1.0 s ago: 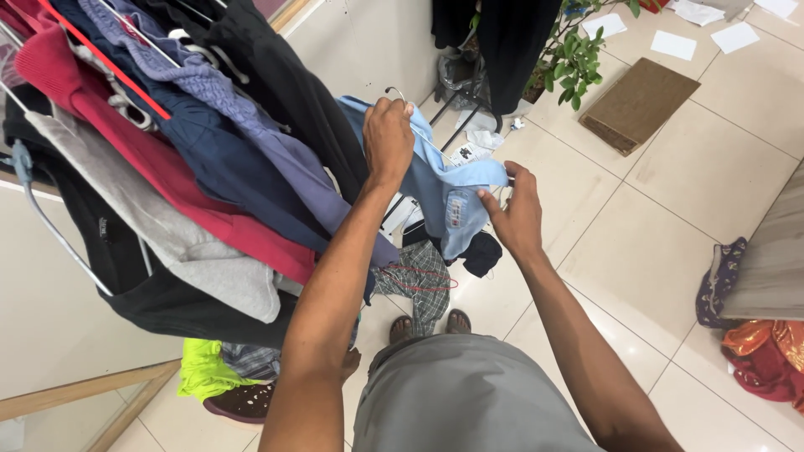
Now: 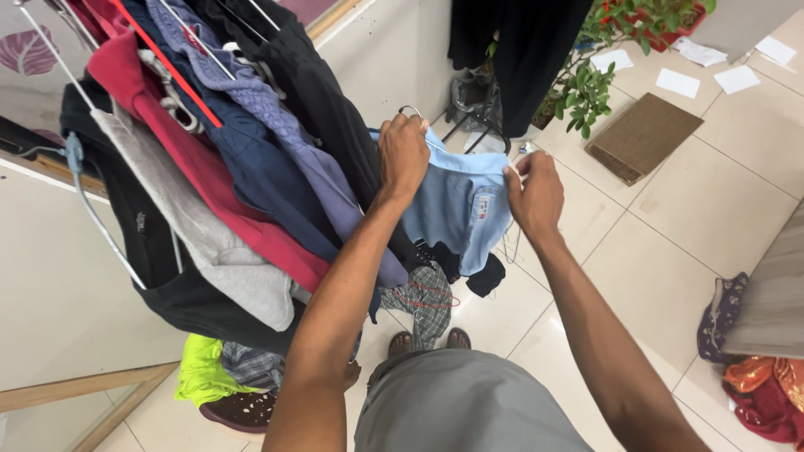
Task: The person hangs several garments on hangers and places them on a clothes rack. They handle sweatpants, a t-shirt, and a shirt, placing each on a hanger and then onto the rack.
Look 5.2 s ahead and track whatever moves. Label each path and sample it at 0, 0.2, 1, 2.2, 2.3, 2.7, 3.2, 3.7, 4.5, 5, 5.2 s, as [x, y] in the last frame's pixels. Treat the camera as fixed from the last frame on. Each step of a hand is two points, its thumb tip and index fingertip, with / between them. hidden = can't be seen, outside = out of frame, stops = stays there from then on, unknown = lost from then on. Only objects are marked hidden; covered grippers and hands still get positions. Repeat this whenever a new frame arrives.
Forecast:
light blue shirt on a hanger: [455, 198] [452, 197] [455, 182] [444, 201] [447, 202] [446, 206] [432, 202] [442, 198] [450, 178] [399, 58] [369, 39]
left hand: [425, 123]/[421, 127] [424, 120]/[419, 125] [413, 116]/[411, 122] [444, 124]/[445, 129] [444, 122]/[445, 129] [442, 122]/[441, 129] [430, 117]/[430, 120] [421, 107]/[424, 117] [408, 104]/[397, 77] [398, 71]/[359, 29] [392, 72]/[353, 31]
right hand: [504, 171]/[521, 170] [489, 197]/[513, 202] [519, 173]/[524, 170] [466, 184]/[467, 185] [475, 180]/[475, 176] [478, 190]/[486, 173] [445, 207]/[453, 193] [470, 183]/[474, 177] [481, 138]/[479, 131] outside outside

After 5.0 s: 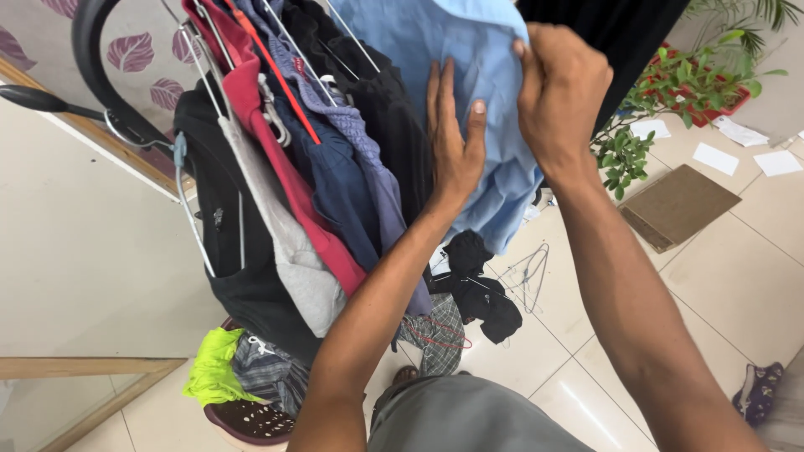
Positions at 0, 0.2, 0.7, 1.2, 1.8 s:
light blue shirt on a hanger: [484, 94] [461, 74] [442, 91] [451, 129] [450, 143]
left hand: [479, 105]/[448, 63] [473, 105]/[441, 64] [459, 122]/[432, 89] [449, 160]/[444, 147] [460, 235]/[446, 218]
right hand: [523, 41]/[522, 36] [487, 9]/[494, 17] [431, 27]/[431, 17] [440, 101]/[465, 56] [449, 140]/[453, 124]

